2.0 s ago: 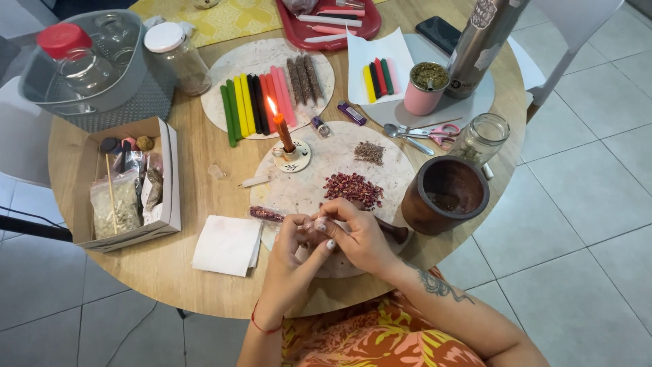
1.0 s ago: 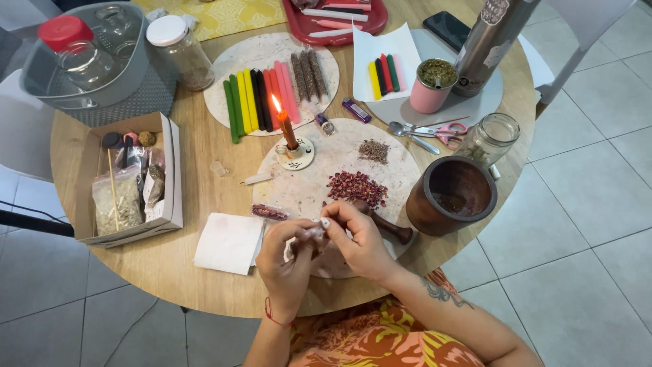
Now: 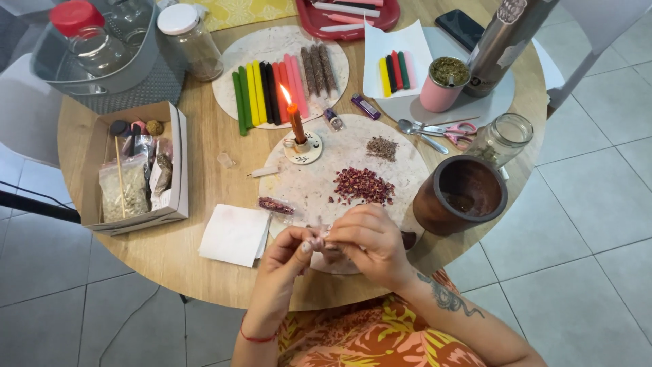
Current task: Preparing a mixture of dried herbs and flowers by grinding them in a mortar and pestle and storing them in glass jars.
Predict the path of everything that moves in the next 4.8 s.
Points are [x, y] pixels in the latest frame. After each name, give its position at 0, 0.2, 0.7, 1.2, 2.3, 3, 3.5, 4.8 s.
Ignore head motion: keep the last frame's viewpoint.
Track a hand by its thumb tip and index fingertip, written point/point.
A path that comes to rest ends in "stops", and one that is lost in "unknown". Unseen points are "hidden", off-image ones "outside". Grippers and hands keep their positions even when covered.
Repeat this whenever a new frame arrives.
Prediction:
small plastic bag of brown spice: [322, 243] [327, 238] [318, 239] [140, 147] [159, 129] stops
dark wooden mortar: [461, 194] [461, 194] [461, 194] [461, 194] [372, 246] [324, 228] [327, 223] [327, 223]
wooden pestle: [405, 238] [405, 238] [405, 238] [405, 238] [405, 238] [405, 238] [405, 238] [392, 198]
open glass jar of dried green herbs: [498, 143] [498, 143] [498, 143] [498, 143] [498, 143] [479, 137] [242, 160] [189, 111]
left hand: [308, 241]/[313, 243] [313, 255]/[318, 257] [323, 256]/[308, 226] [145, 148]/[132, 148] [377, 297]/[334, 212] [346, 273]/[286, 204] [305, 180]/[227, 131] [237, 162]/[190, 127]
right hand: [333, 240]/[328, 234] [337, 224]/[336, 225] [317, 242]/[318, 240] [342, 287]/[341, 282] [373, 297]/[407, 207] [453, 150]/[499, 129] [328, 252]/[336, 195] [405, 210]/[402, 193]

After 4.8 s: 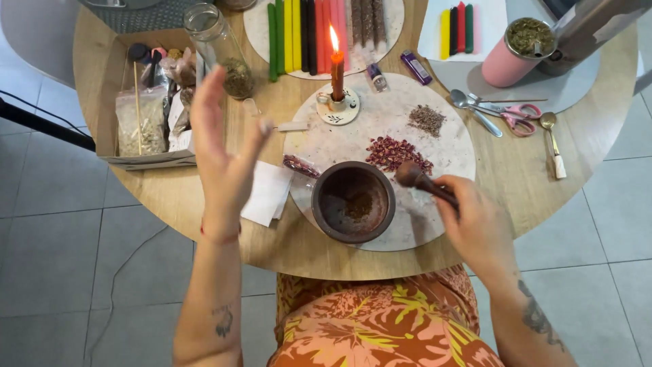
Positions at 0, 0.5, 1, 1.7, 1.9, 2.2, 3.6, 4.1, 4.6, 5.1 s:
dark wooden mortar: [352, 202] [351, 204] [346, 218] [351, 203] [351, 204] [349, 210] [347, 212] [354, 203] [348, 194] [354, 209]
wooden pestle: [428, 185] [360, 213] [355, 212] [347, 211] hidden hidden hidden [351, 177] hidden hidden
left hand: [268, 121]/[218, 71] [372, 242]/[325, 167] [370, 246]/[316, 169] [367, 240]/[321, 166] stops
right hand: [440, 201]/[441, 181] [372, 219]/[378, 214] [364, 202]/[349, 184] [362, 171]/[367, 195] [340, 176]/[342, 191] [329, 170]/[335, 185] [323, 174]/[330, 182] [352, 151]/[387, 174] [325, 185]/[340, 203] [343, 172]/[354, 182]

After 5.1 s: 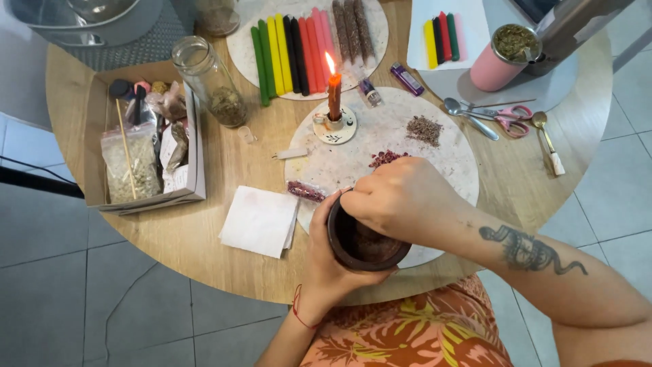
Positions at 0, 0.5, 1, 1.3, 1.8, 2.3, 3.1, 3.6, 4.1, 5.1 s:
dark wooden mortar: [368, 231] [363, 236] [367, 218] [367, 224] [365, 223] [366, 226] stops
left hand: [390, 264]/[331, 193] [388, 267]/[336, 192] [372, 248]/[331, 194] [388, 263]/[333, 193] [388, 264]/[331, 193] [390, 264]/[331, 194] [387, 263]/[331, 195] [387, 267]/[330, 194] [389, 265]/[332, 194] [393, 272]/[332, 195]
right hand: [357, 197]/[371, 207] [339, 209]/[344, 215] [329, 228]/[340, 239] [390, 179]/[424, 217] [351, 195]/[366, 218] [373, 201]/[392, 228] [361, 199]/[379, 223] [352, 204]/[371, 227] [367, 190]/[390, 214] [334, 208]/[358, 221]

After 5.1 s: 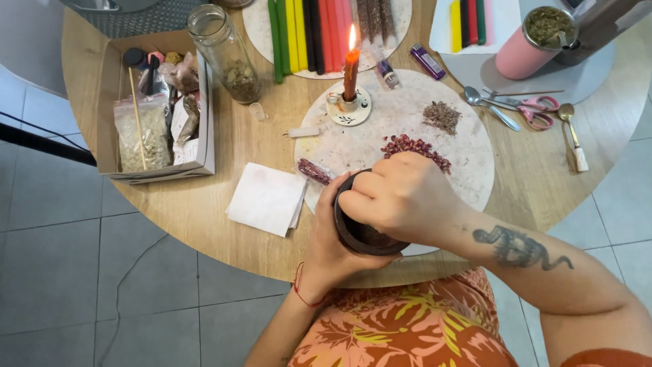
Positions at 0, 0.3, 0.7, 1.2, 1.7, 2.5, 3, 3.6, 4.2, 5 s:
dark wooden mortar: [373, 214] [373, 211] [375, 215] [373, 214] [376, 213] [389, 218] [398, 226] [393, 213] [359, 208] [359, 206]
wooden pestle: hidden hidden hidden hidden [414, 217] [497, 188] [483, 156] [478, 156] [496, 156] [505, 160]
left hand: [397, 260]/[342, 177] [394, 255]/[339, 178] [393, 255]/[339, 178] [396, 265]/[340, 177] [393, 256]/[341, 176] [408, 239]/[389, 204] [421, 267]/[364, 186] [413, 238]/[383, 194] [394, 239]/[327, 178] [396, 250]/[323, 179]
right hand: [344, 189]/[366, 204] [355, 188]/[369, 206] [377, 191]/[394, 216] [343, 210]/[365, 217] [429, 200]/[452, 227] [508, 210]/[525, 203] [501, 168]/[494, 164] [488, 171]/[494, 162] [507, 171]/[512, 162] [443, 101]/[412, 109]

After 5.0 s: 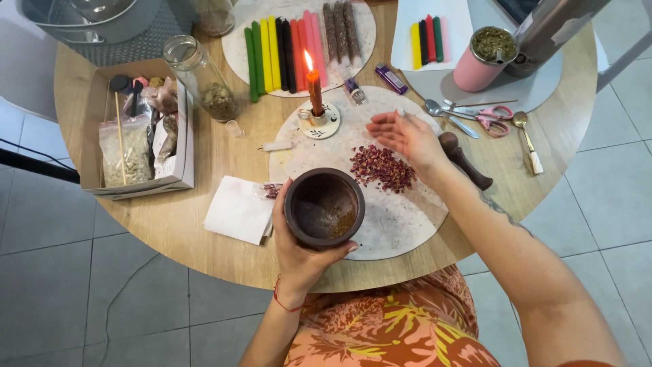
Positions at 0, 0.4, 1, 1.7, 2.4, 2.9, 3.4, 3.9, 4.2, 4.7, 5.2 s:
open glass jar of dried green herbs: [202, 80] [202, 80] [202, 80] [202, 80] [105, 145] [155, 241] [210, 248] [224, 241] [241, 232] [250, 224] [247, 237]
silver spoon: [450, 118] [450, 118] [450, 118] [450, 118] [450, 118] [450, 118] [453, 115] [403, 258] [269, 257] [271, 222] [287, 208]
left hand: [357, 248]/[285, 183] [356, 248]/[286, 181] [320, 257]/[265, 202] [179, 79]/[114, 52] [30, 147]/[37, 119] [157, 244]/[131, 212] [244, 255]/[183, 236] [251, 250]/[188, 226] [246, 239]/[197, 217] [259, 249]/[207, 218] [241, 282]/[186, 242]
right hand: [400, 111]/[375, 119] [397, 96]/[372, 109] [367, 126]/[367, 129] [367, 129]/[370, 133] [549, 125]/[532, 133] [510, 143]/[511, 137] [476, 124]/[476, 124] [491, 295]/[463, 265] [313, 247]/[294, 251] [294, 193]/[292, 190] [305, 178]/[309, 182]

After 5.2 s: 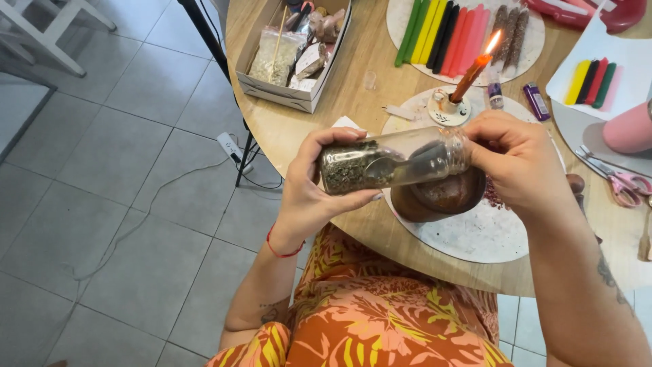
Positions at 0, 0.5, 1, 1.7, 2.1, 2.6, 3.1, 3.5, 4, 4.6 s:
open glass jar of dried green herbs: [394, 160] [398, 157] [415, 175] [412, 174] [409, 173] [398, 166] [385, 157] [376, 155] [327, 139] [311, 122]
silver spoon: [416, 161] [419, 156] [432, 169] [424, 169] [423, 168] [429, 158] [451, 145] [482, 143] [482, 163] [479, 168]
left hand: [377, 192]/[352, 137] [376, 190]/[352, 134] [380, 204]/[369, 144] [383, 214]/[366, 145] [381, 216]/[362, 150] [372, 203]/[347, 146] [364, 192]/[340, 143] [359, 186]/[338, 142] [298, 156]/[317, 143] [288, 150]/[319, 128]
right hand: [453, 141]/[452, 146] [474, 142]/[480, 148] [469, 155]/[474, 153] [446, 174]/[438, 163] [450, 169]/[442, 170] [467, 145]/[464, 158] [493, 130]/[505, 156] [541, 133]/[547, 154] [538, 154]/[535, 167] [529, 162]/[534, 177]

